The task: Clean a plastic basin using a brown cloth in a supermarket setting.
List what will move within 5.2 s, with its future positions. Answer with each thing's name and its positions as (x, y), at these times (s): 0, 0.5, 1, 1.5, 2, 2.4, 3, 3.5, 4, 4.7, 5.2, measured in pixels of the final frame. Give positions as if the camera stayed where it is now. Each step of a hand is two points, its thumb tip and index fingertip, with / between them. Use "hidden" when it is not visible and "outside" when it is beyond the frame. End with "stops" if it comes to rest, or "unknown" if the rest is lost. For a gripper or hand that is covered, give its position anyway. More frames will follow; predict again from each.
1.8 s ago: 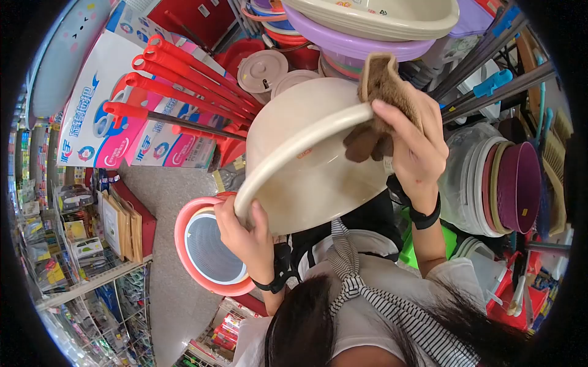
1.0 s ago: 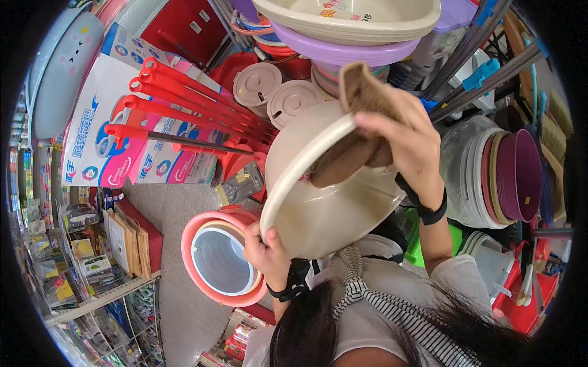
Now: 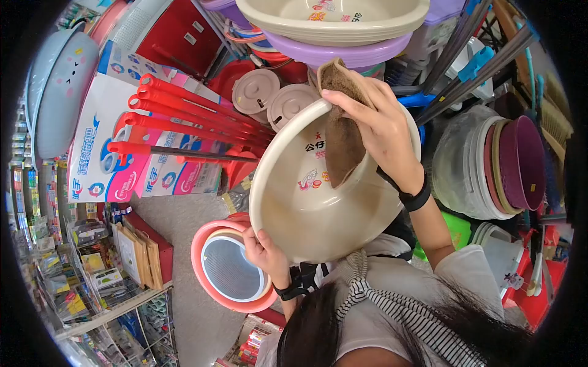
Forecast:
beige plastic basin: (326, 179) (318, 150) (307, 162) (340, 160) (322, 172) (320, 162) (328, 172) (353, 157) (338, 173) (330, 177) (337, 182)
brown cloth: (344, 124) (353, 145) (358, 135) (345, 161) (376, 124) (354, 149) (385, 126) (346, 165) (393, 134) (398, 157) (425, 141)
left hand: (254, 228)/(263, 227) (270, 227)/(256, 224) (274, 223)/(270, 238) (271, 224)/(264, 218) (257, 217)/(255, 220) (267, 215)/(252, 214) (272, 223)/(265, 231) (277, 212)/(271, 222) (270, 210)/(266, 216) (249, 200)/(230, 200) (275, 205)/(266, 200)
right hand: (360, 115)/(328, 93) (364, 182)/(344, 165) (359, 174)/(327, 163) (329, 201)/(304, 188) (381, 130)/(363, 107) (377, 167)/(354, 144) (391, 143)/(380, 119) (341, 203)/(308, 196) (390, 159)/(372, 140) (413, 147)/(417, 121) (441, 141)/(435, 123)

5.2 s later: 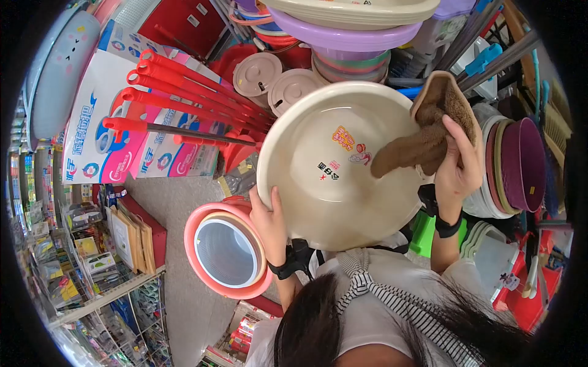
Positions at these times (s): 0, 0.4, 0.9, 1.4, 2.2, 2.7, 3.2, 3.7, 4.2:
beige plastic basin: (340, 165) (341, 168) (338, 165) (342, 168) (349, 169) stops
brown cloth: (432, 128) (346, 161) (337, 164) (351, 159) (345, 177) (378, 174) (335, 201) (300, 170) (298, 187)
left hand: (274, 187)/(265, 182) (277, 189)/(269, 184) (277, 186)/(268, 175) (278, 191)/(271, 182) (283, 184)/(277, 174) (285, 188)/(278, 177) (284, 186)/(277, 176) (269, 186)/(271, 170) (266, 186)/(275, 171)
right hand: (448, 130)/(442, 111) (341, 124)/(337, 108) (316, 175)/(291, 164) (337, 138)/(321, 122) (334, 195)/(316, 190) (367, 197)/(374, 150) (338, 216)/(325, 189) (305, 175)/(304, 154) (304, 207)/(294, 182)

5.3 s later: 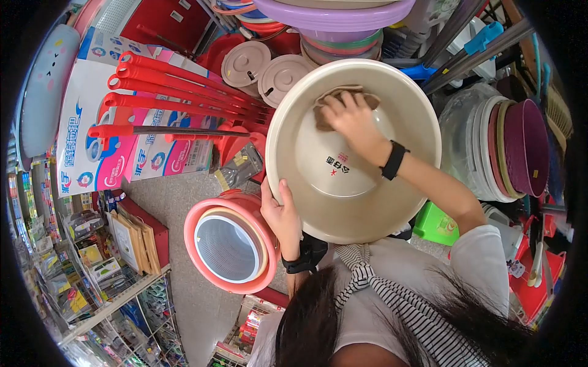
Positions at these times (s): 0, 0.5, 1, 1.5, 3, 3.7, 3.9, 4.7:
brown cloth: (342, 106) (401, 156) (318, 182) (339, 97) (308, 165) (296, 181) (313, 202) (299, 180)
left hand: (281, 178)/(278, 167) (280, 178)/(278, 166) (280, 172)/(277, 161) (273, 178)/(274, 167) (272, 179)/(271, 168) (268, 179)/(270, 166) stops
right hand: (337, 117)/(329, 107) (384, 163)/(382, 153) (326, 185)/(318, 169) (339, 118)/(331, 110) (307, 176)/(307, 158) (305, 196)/(297, 171) (329, 216)/(315, 203) (300, 197)/(296, 161)

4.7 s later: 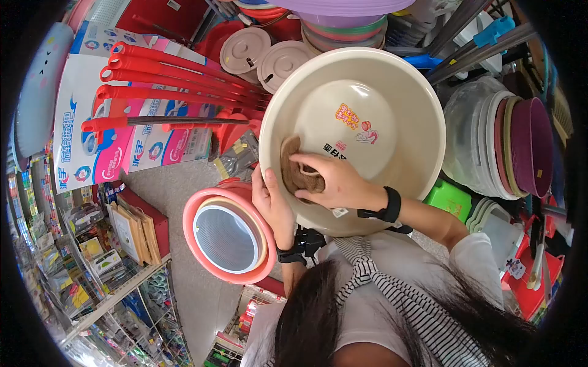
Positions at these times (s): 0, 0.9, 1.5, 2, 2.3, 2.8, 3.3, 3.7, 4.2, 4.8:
brown cloth: (299, 171) (327, 182) (405, 130) (405, 126) (370, 178) (305, 191) (300, 179) (295, 163) (291, 167) (301, 135)
right hand: (299, 188)/(296, 151) (332, 195)/(317, 178) (388, 147)/(387, 144) (390, 146)/(389, 142) (363, 198)/(354, 195) (319, 213)/(298, 196) (315, 199)/(297, 181) (304, 191)/(288, 166) (302, 187)/(285, 166) (298, 149)/(293, 116)

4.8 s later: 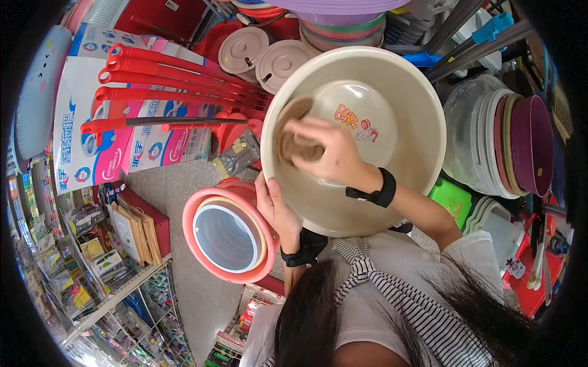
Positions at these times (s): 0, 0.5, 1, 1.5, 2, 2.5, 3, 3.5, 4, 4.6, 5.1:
beige plastic basin: (353, 142) (351, 142) (352, 143) (348, 138) (352, 139) (350, 145) (299, 138) (311, 144) (276, 180) (245, 182) (281, 143)
brown cloth: (298, 134) (291, 144) (310, 108) (291, 167) (302, 181) (311, 198) (458, 134) (434, 136) (394, 231) (390, 266) (311, 180)
left hand: (268, 177)/(269, 163) (265, 176)/(267, 161) (268, 178)/(270, 164) (266, 174)/(267, 160) (264, 171)/(266, 157) (263, 176)/(263, 163) (230, 250)/(222, 229) (253, 239)/(238, 232) (237, 222)/(187, 231) (260, 271)/(176, 238) (328, 250)/(230, 194)
right hand: (295, 148)/(289, 115) (293, 172)/(279, 145) (302, 117)/(304, 83) (304, 180)/(282, 158) (313, 195)/(294, 182) (319, 207)/(302, 194) (478, 145)/(478, 72) (412, 135)/(424, 108) (381, 233)/(385, 206) (388, 283)/(365, 265) (318, 213)/(283, 183)

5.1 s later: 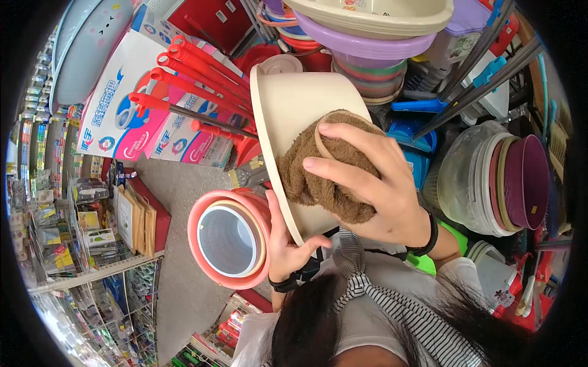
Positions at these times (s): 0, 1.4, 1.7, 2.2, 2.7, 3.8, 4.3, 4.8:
beige plastic basin: (308, 147) (296, 143) (297, 141) (284, 142) (323, 128) (331, 136) (318, 132) (329, 131)
brown cloth: (331, 165) (334, 177) (343, 144) (341, 152) (341, 147) (350, 175) (341, 147) (348, 153)
left hand: (330, 242)/(255, 183) (290, 217)/(247, 185) (283, 206)/(242, 181) (272, 198)/(252, 182) (313, 203)/(290, 186) (308, 229)/(295, 194) (299, 216)/(290, 188) (324, 203)/(307, 181)
right hand: (329, 200)/(314, 156) (326, 226)/(312, 205) (342, 187)/(329, 165) (336, 179)/(333, 153) (339, 179)/(320, 150) (344, 217)/(336, 204) (343, 180)/(329, 161) (337, 184)/(323, 160)

